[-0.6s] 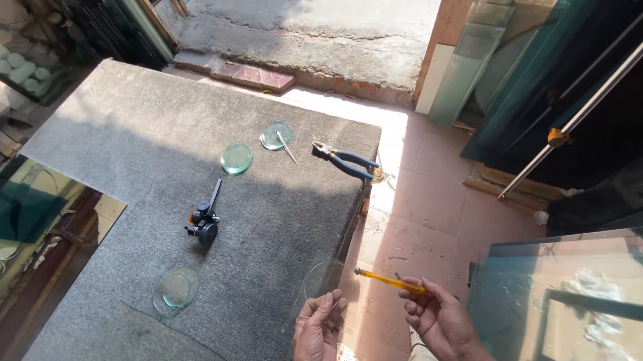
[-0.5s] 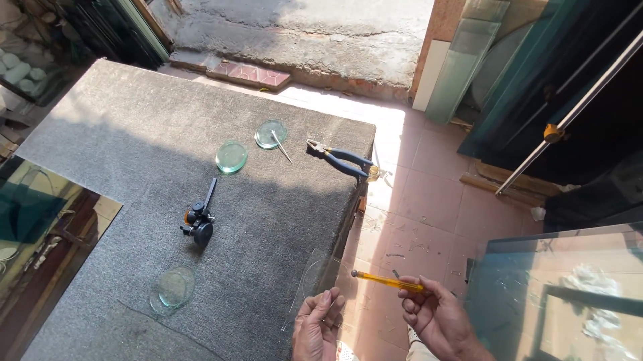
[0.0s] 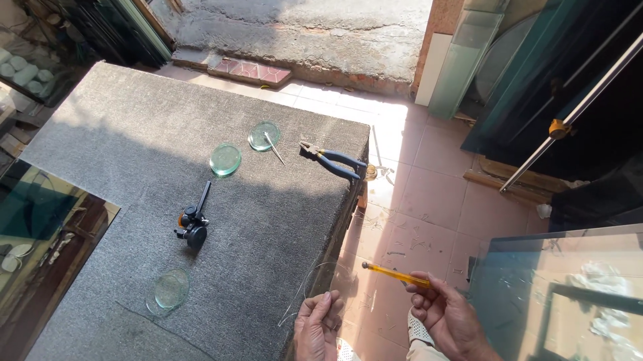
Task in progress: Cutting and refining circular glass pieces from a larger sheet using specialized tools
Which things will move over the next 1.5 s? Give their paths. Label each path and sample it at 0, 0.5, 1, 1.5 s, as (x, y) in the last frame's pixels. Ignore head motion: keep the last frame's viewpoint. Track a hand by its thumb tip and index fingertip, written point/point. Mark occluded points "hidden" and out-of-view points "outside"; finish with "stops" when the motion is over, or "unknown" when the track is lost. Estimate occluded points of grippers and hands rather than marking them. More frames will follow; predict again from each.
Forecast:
yellow-handled glass cutter: (400, 277) (400, 279) (396, 277) (390, 261)
right hand: (432, 278)/(415, 274) (423, 267)/(407, 270) (421, 267)/(405, 268) (411, 256)/(399, 256)

